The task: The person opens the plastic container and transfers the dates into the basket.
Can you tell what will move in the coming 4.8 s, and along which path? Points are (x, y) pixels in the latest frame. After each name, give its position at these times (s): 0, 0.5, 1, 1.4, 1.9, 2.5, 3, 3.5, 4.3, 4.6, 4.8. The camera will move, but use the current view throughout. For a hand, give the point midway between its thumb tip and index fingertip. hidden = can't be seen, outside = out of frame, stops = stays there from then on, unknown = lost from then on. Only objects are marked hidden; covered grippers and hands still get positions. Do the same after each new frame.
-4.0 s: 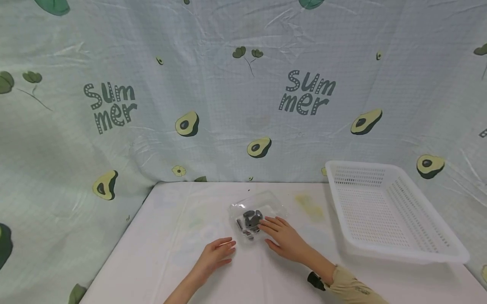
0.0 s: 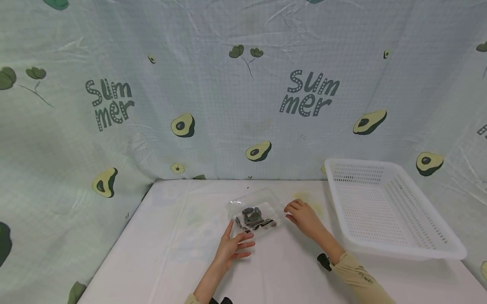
left hand: (234, 226) (234, 226) (235, 226) (234, 226) (234, 227) (228, 218) (242, 214) (248, 217) stops
right hand: (281, 214) (282, 214) (284, 211) (285, 205) (281, 198) (276, 183) (269, 191) (261, 207) (255, 215) stops

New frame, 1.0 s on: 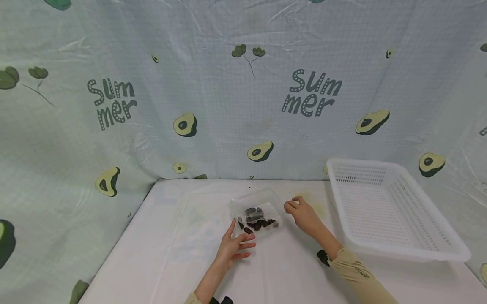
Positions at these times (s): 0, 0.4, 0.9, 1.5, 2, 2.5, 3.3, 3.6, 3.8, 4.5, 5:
left hand: (236, 226) (236, 226) (236, 226) (229, 217) (244, 214) (250, 216) stops
right hand: (286, 211) (287, 205) (282, 198) (278, 182) (271, 191) (263, 207) (256, 215) stops

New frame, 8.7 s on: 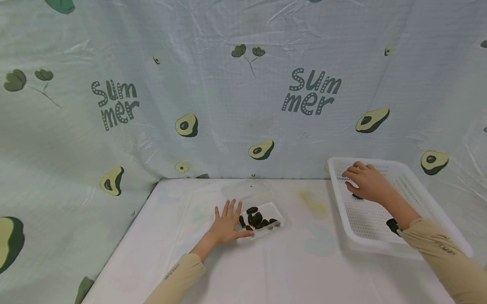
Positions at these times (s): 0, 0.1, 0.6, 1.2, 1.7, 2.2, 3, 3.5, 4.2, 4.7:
dark brown date: (258, 217) (258, 217) (258, 217) (258, 217) (258, 217) (256, 220) (253, 222) (253, 222) (259, 215) (275, 207)
right hand: (341, 181) (335, 181) (293, 186) (261, 206) (256, 214) (255, 219) (251, 222) (252, 220) (257, 210) (274, 202)

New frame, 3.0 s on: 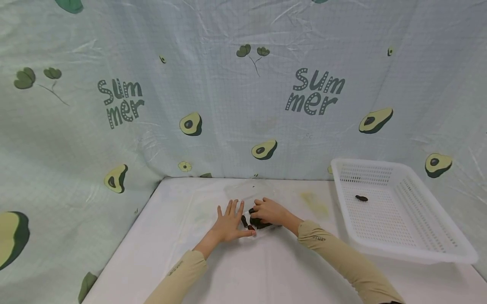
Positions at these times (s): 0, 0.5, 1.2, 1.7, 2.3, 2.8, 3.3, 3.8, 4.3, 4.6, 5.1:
dark brown date: (256, 221) (256, 220) (262, 214) (277, 207) (329, 194) (366, 186) (374, 187) (379, 192) (371, 220) stops
right hand: (253, 221) (254, 219) (259, 209) (276, 201) (328, 192) (364, 183) (374, 185) (377, 189) (379, 194) (378, 196) (359, 195)

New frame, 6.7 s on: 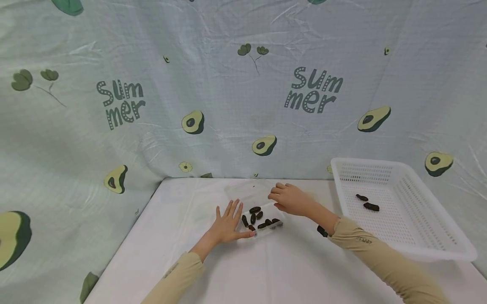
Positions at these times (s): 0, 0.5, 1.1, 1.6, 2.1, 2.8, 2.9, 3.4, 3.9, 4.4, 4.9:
dark brown date: (255, 209) (255, 209) (253, 211) (253, 212) (254, 213) (258, 212) (260, 210) (272, 207) (300, 194) (337, 183) (368, 178)
right hand: (269, 202) (254, 210) (253, 211) (253, 210) (252, 210) (255, 209) (257, 208) (271, 204) (299, 192) (334, 183) (366, 179)

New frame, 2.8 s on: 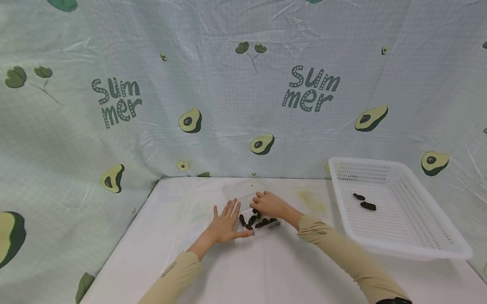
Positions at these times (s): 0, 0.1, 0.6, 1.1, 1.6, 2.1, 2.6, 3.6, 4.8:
dark brown date: (256, 211) (258, 209) (269, 206) (297, 193) (334, 182) (365, 177) (372, 177) (366, 200) (366, 200)
right hand: (252, 208) (255, 207) (268, 203) (296, 191) (332, 182) (363, 178) (371, 178) (368, 183) (302, 189)

